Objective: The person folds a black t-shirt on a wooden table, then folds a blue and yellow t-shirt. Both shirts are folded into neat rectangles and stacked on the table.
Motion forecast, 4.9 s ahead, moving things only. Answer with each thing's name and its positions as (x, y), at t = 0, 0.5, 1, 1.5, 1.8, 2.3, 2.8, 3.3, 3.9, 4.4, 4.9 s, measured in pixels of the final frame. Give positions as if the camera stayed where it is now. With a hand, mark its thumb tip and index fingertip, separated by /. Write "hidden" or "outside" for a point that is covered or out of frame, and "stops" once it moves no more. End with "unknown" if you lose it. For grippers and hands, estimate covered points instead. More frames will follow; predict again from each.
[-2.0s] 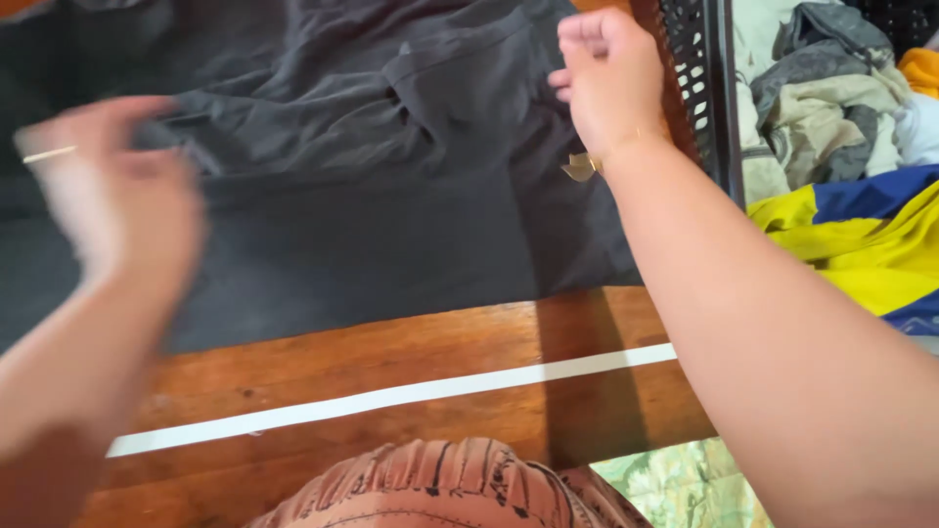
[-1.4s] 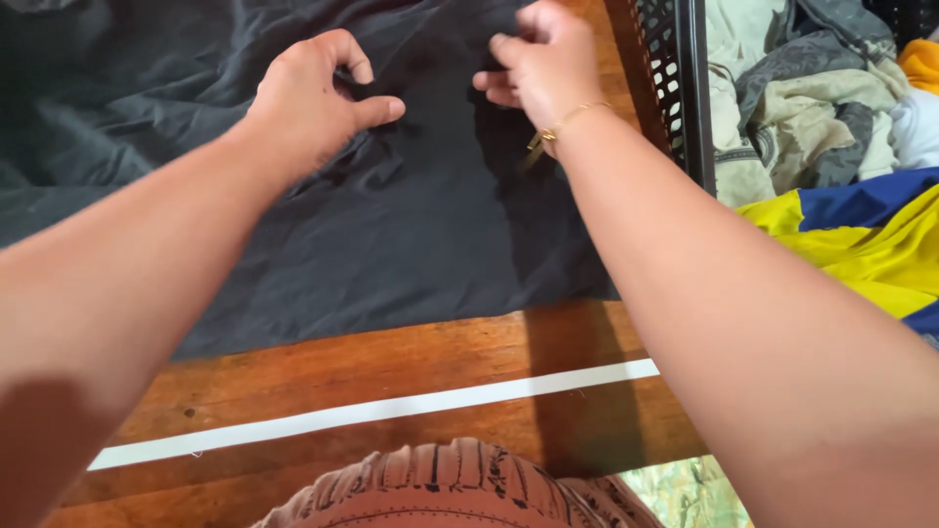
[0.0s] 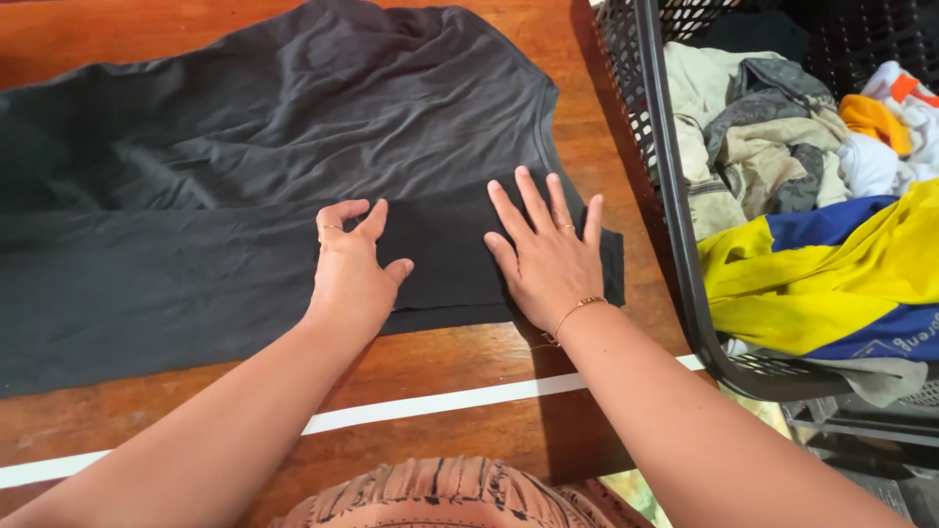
black t-shirt: (249, 205) (210, 206) (201, 223) (201, 223) (201, 223) (231, 227) (233, 223) (261, 203) (238, 196) (221, 225) (190, 225)
left hand: (407, 270)/(382, 211) (383, 261)/(356, 194) (127, 307)/(78, 267) (174, 221)/(175, 186) (260, 57)/(283, 53) (315, 76)/(346, 70) (350, 72)/(326, 113) (345, 222)/(344, 223) (173, 85)/(169, 63) (194, 204)/(213, 186) (174, 192)/(189, 184)
right hand: (494, 235)/(495, 189) (492, 223)/(507, 181) (426, 264)/(436, 207) (435, 171)/(423, 169) (353, 108)/(349, 85) (371, 47)/(368, 74) (377, 122)/(387, 113) (502, 57)/(478, 121) (542, 89)/(556, 50) (534, 107)/(538, 124) (558, 99)/(566, 97)

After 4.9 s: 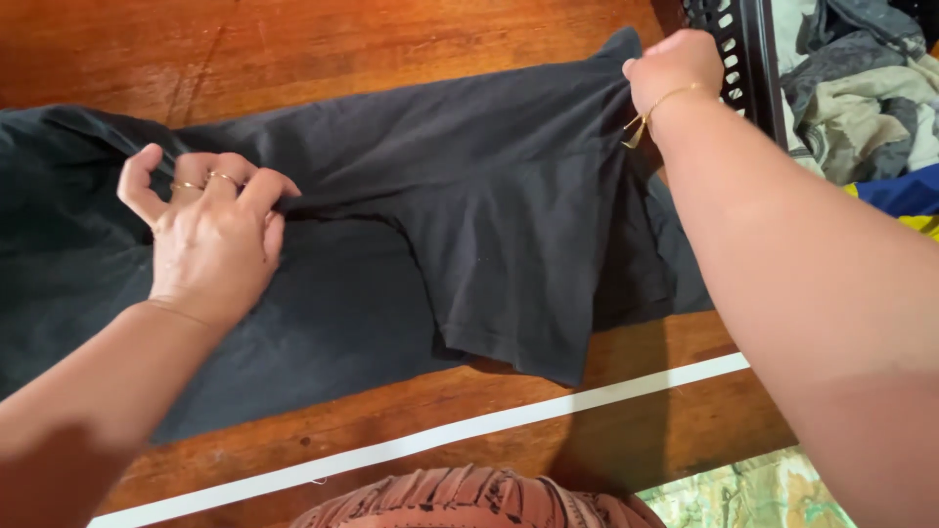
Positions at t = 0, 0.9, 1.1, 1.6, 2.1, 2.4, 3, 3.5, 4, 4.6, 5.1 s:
black t-shirt: (301, 242) (370, 268) (379, 267) (385, 267) (400, 249) (415, 259) (369, 241) (364, 235) (356, 240) (355, 239) (320, 213)
left hand: (264, 203)/(278, 194) (514, 301)/(523, 277) (530, 280)/(536, 229) (494, 292)/(523, 236) (511, 303)/(500, 295) (457, 85)/(487, 112) (467, 201)/(450, 139) (485, 222)/(488, 158) (323, 344)/(288, 279) (77, 259)/(73, 234) outside/(56, 252)
right hand: (637, 68)/(645, 66) (575, 351)/(584, 297) (611, 298)/(618, 291) (677, 286)/(672, 280) (674, 311)/(675, 281) (713, 118)/(782, 35) (633, 180)/(658, 144) (651, 176)/(675, 128) (585, 194)/(602, 143) (285, 242)/(254, 238) (61, 204)/(77, 167)

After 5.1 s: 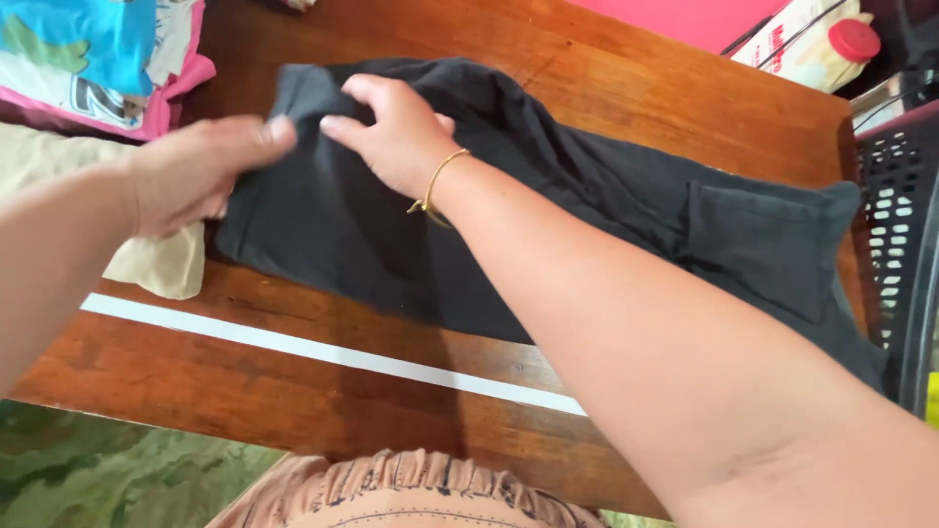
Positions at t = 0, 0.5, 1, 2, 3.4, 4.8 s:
black t-shirt: (506, 205) (517, 223) (517, 217) (496, 219) (507, 246) (499, 241)
left hand: (276, 126)/(290, 163) (248, 218)/(227, 137) (206, 234)/(204, 176) (227, 167)/(218, 150) (338, 50)/(343, 6) (187, 213)/(178, 185)
right hand: (329, 126)/(339, 99) (476, 302)/(485, 290) (492, 317)/(498, 316) (475, 344)/(446, 301) (568, 216)/(559, 190) (597, 257)/(569, 255)

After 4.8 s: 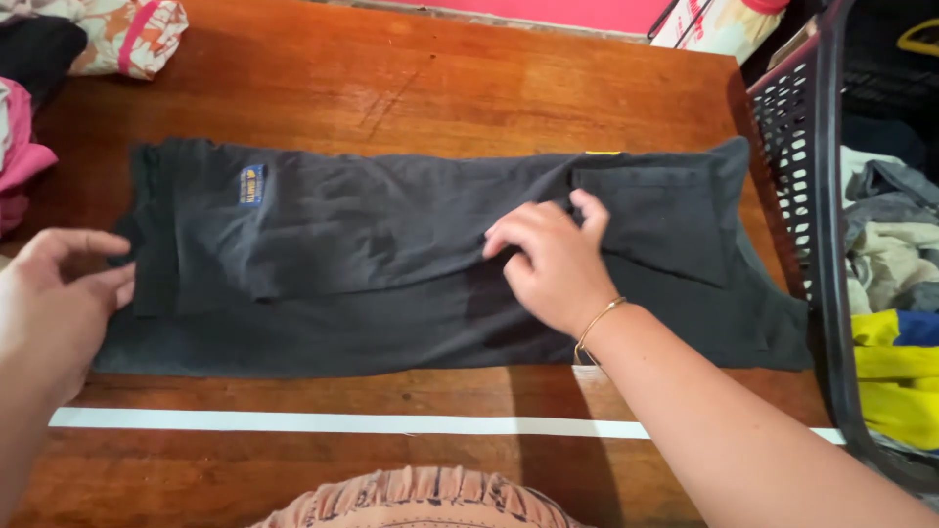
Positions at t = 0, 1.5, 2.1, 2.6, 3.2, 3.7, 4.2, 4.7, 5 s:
black t-shirt: (433, 257) (413, 252) (433, 246) (435, 250) (445, 262) (467, 265) (478, 244) (482, 243) (512, 236)
left hand: (128, 274)/(117, 248) (105, 141)/(114, 154) (187, 251)/(179, 228) (174, 218)/(167, 217) (125, 249)/(149, 210) (226, 236)/(179, 200) (199, 255)/(146, 252) (226, 251)/(187, 176) (260, 238)/(261, 220)
right hand: (525, 258)/(498, 260) (565, 172)/(586, 138) (544, 235)/(562, 221) (559, 229)/(566, 230) (556, 211)/(570, 206) (530, 235)/(550, 193) (288, 323)/(280, 252) (294, 348)/(293, 277) (404, 231)/(384, 233)

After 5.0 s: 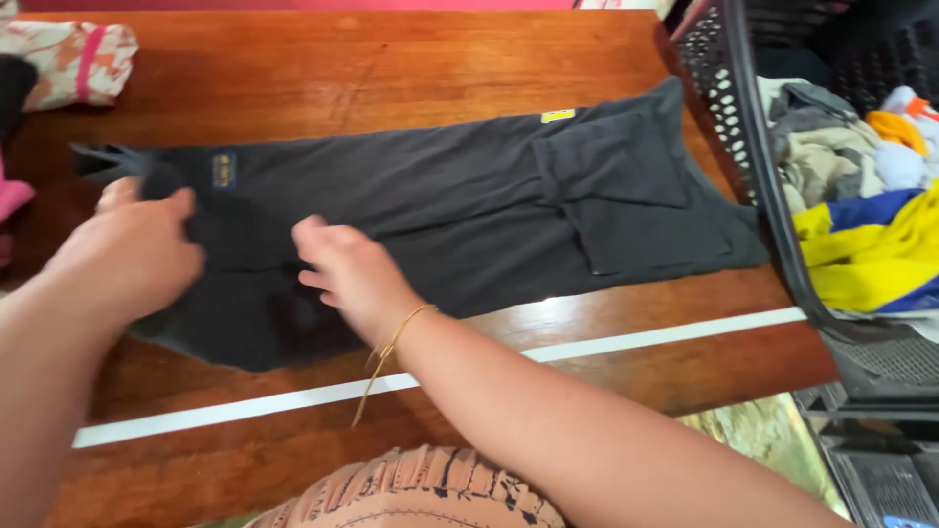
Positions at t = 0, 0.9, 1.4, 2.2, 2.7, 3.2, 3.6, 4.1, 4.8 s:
black t-shirt: (433, 220) (482, 219) (488, 219) (488, 217) (523, 215) (526, 211) (452, 198) (382, 227) (386, 222)
left hand: (166, 265)/(165, 246) (280, 257)/(265, 224) (348, 213)/(337, 161) (278, 206)/(242, 169) (355, 133)/(316, 70) (396, 155)/(392, 118) (314, 255)/(275, 215) (263, 285)/(228, 253) (285, 244)/(268, 196)
right hand: (315, 232)/(299, 238) (359, 304)/(347, 272) (384, 301)/(386, 229) (274, 404)/(273, 366) (430, 293)/(439, 293) (500, 288)/(545, 241) (503, 273)/(494, 212) (499, 294)/(497, 260) (506, 247)/(513, 210)

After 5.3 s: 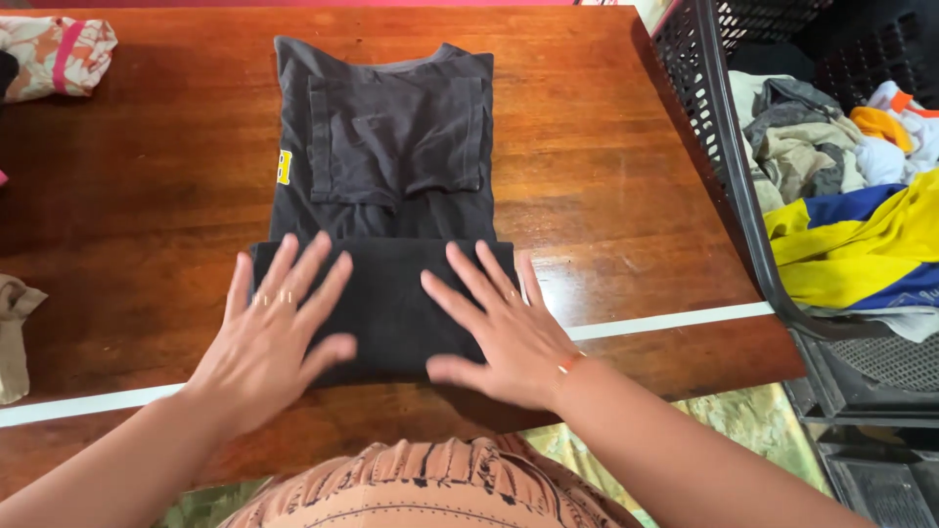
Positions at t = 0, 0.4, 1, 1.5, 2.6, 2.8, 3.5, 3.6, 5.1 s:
black t-shirt: (384, 220) (384, 220) (360, 236) (373, 214) (375, 212) (375, 212) (374, 268) (372, 239) (369, 245)
left hand: (350, 351)/(340, 268) (279, 381)/(317, 309) (211, 226)/(264, 264) (264, 254)/(209, 163) (346, 326)/(314, 244) (335, 330)/(317, 248) (243, 298)/(272, 287) (222, 183)/(240, 166) (244, 217)/(208, 191)
right hand: (436, 372)/(432, 281) (497, 365)/(448, 310) (493, 231)/(482, 243) (510, 245)/(515, 241) (456, 326)/(446, 233) (456, 340)/(440, 243) (494, 283)/(476, 277) (492, 193)/(485, 190) (480, 205)/(509, 172)

